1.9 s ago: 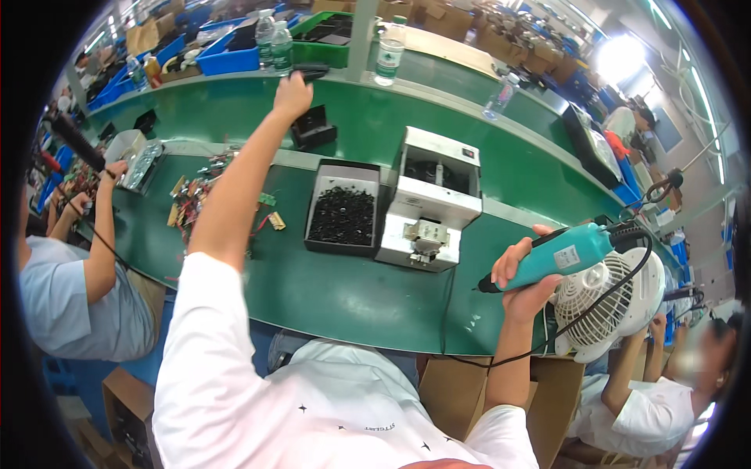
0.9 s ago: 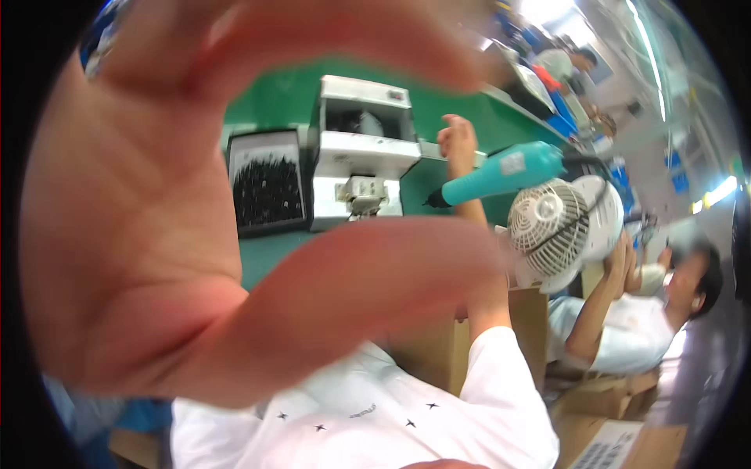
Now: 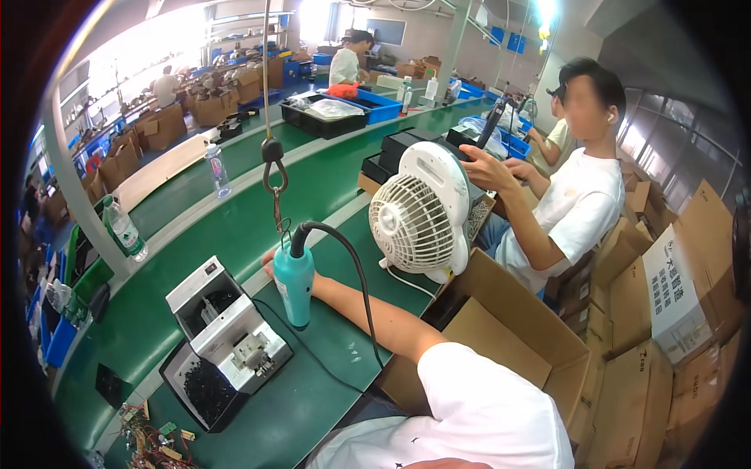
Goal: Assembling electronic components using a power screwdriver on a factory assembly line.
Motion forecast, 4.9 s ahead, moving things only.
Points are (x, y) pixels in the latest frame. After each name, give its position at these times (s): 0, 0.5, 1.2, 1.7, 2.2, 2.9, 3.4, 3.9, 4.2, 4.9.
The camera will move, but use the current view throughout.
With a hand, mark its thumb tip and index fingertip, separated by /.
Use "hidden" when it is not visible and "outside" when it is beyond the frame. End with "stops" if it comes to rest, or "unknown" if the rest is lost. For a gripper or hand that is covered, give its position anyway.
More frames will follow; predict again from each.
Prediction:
black plastic housing with bracket: hidden hidden hidden hidden hidden (360, 160) (360, 160) (360, 160) (340, 171) (201, 341)
right hand: (273, 272)/(273, 269) (272, 269)/(271, 267) (268, 268)/(265, 264) (267, 270)/(266, 265) (263, 269)/(266, 269) (268, 269)/(271, 271) (270, 274)/(271, 275) (298, 201)/(295, 196) (311, 168)/(310, 162) (235, 289)/(197, 253)

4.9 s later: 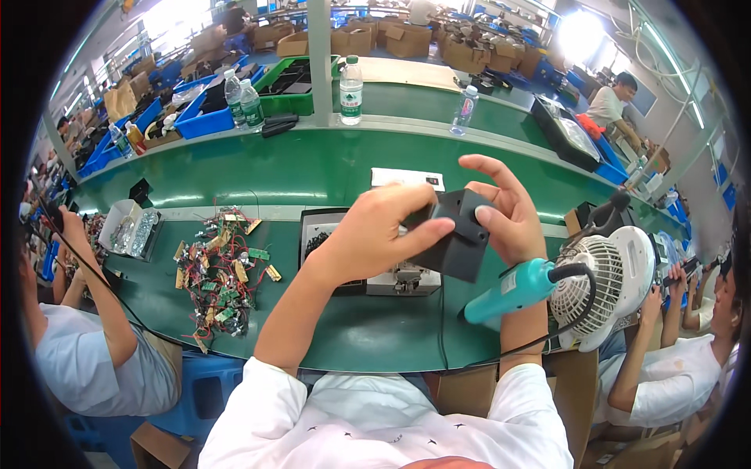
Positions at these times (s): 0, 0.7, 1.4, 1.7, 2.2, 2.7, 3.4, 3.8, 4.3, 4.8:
teal electric screwdriver: (510, 291) (510, 291) (455, 242) (432, 239) (430, 273) (398, 281) (510, 258) (494, 220) (528, 238) (528, 238)
black plastic housing with bracket: (453, 232) (441, 218) (375, 323) (374, 323) (374, 323) (373, 323) (296, 230) (272, 180) stops
left hand: (429, 214)/(435, 196) (405, 235)/(395, 233) (378, 330)/(367, 336) (381, 332)/(369, 339) (382, 333)/(371, 338) (384, 332)/(371, 338) (281, 229)/(274, 211) (277, 152)/(273, 159) (430, 398)/(422, 392) (436, 394)/(428, 386)
right hand: (478, 217)/(463, 163) (426, 262)/(437, 203) (500, 270)/(447, 191) (480, 261)/(436, 190) (520, 294)/(440, 206) (499, 308)/(423, 225) (578, 274)/(544, 200) (499, 219)/(512, 193) (526, 214)/(518, 206) (504, 219)/(496, 215)

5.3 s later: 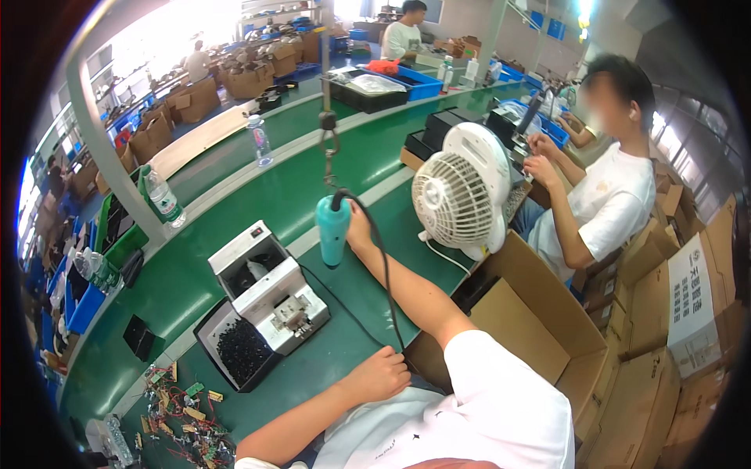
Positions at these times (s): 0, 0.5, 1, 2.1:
left hand: (408, 379)/(399, 379) (400, 388)/(389, 389) (398, 390)/(386, 393) (401, 394)/(386, 395)
right hand: (345, 204)/(338, 207) (347, 210)/(339, 214) (338, 212)/(330, 216) (331, 216)/(324, 221)

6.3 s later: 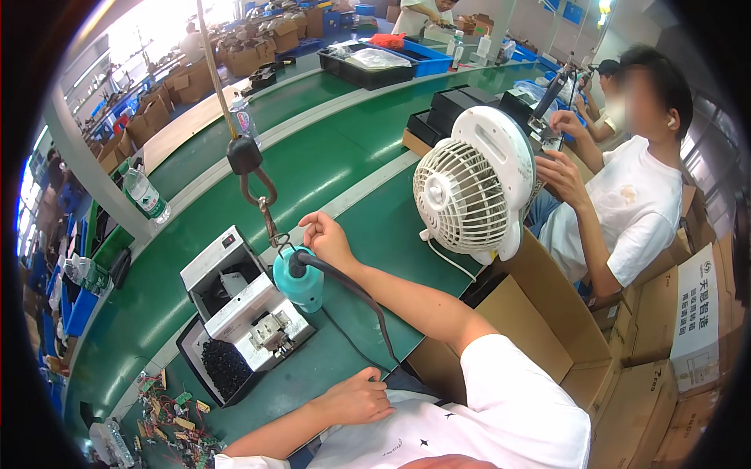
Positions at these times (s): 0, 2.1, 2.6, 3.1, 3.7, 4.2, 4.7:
black plastic housing with bracket: hidden hidden hidden (420, 120) (420, 120) (420, 120) (310, 119)
right hand: (315, 244)/(302, 226) (313, 243)/(302, 227) (306, 238)/(303, 227) (307, 228)/(304, 217) (390, 115)/(394, 110) (372, 121)/(371, 117) (321, 122)/(319, 107)

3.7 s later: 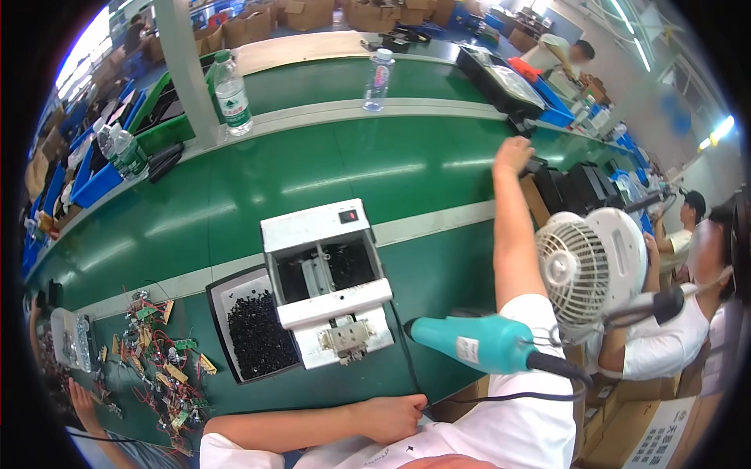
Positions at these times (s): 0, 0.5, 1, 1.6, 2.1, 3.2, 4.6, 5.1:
teal electric screwdriver: (475, 342) (475, 342) (475, 342) (475, 342) (475, 342) (488, 345) (425, 417) (432, 415)
black plastic housing with bracket: (532, 166) (532, 166) (451, 116) (321, 215) (413, 280) (344, 416) (352, 388) (350, 392)
left hand: (407, 434)/(403, 429) (408, 427)/(400, 421) (432, 433)/(428, 432) (318, 300)/(317, 251) (353, 302)/(331, 284) (333, 433)/(337, 435) (352, 397)/(349, 403) (357, 390)/(339, 384)
right hand: (512, 149)/(516, 146) (494, 146)/(495, 141) (468, 128)/(474, 113) (409, 293)/(413, 170) (430, 292)/(416, 216) (520, 373)/(430, 297) (502, 453)/(372, 371) (506, 461)/(392, 401)

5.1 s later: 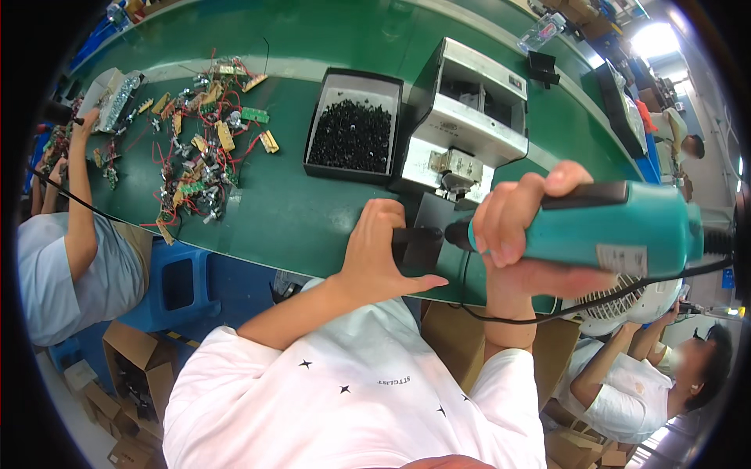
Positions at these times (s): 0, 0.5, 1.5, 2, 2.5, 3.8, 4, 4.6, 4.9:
teal electric screwdriver: (593, 230) (602, 257) (601, 275) (594, 300) (592, 306) (567, 232) (567, 232) (583, 190) (574, 171)
black plastic housing with bracket: (427, 233) (333, 21) (176, 39) stops
black plastic housing with bracket: (542, 68) (542, 68) (515, 27) (502, 22) (438, 10) (512, 217) (499, 214) (414, 230) (412, 230)
left hand: (417, 246)/(408, 228) (304, 19)/(307, 13) (453, 45)/(463, 46) (459, 48)/(460, 48) (430, 10)/(398, 20) (447, 219)/(445, 210) (452, 214)/(441, 211) (399, 226)/(387, 231) (398, 229)/(387, 234)
right hand: (622, 324)/(576, 191) (634, 308)/(601, 224) (610, 315)/(577, 241) (601, 339)/(569, 261) (602, 344)/(576, 269) (492, 234)/(522, 186) (487, 238)/(515, 195) (601, 220)/(550, 137) (591, 189)/(527, 123)

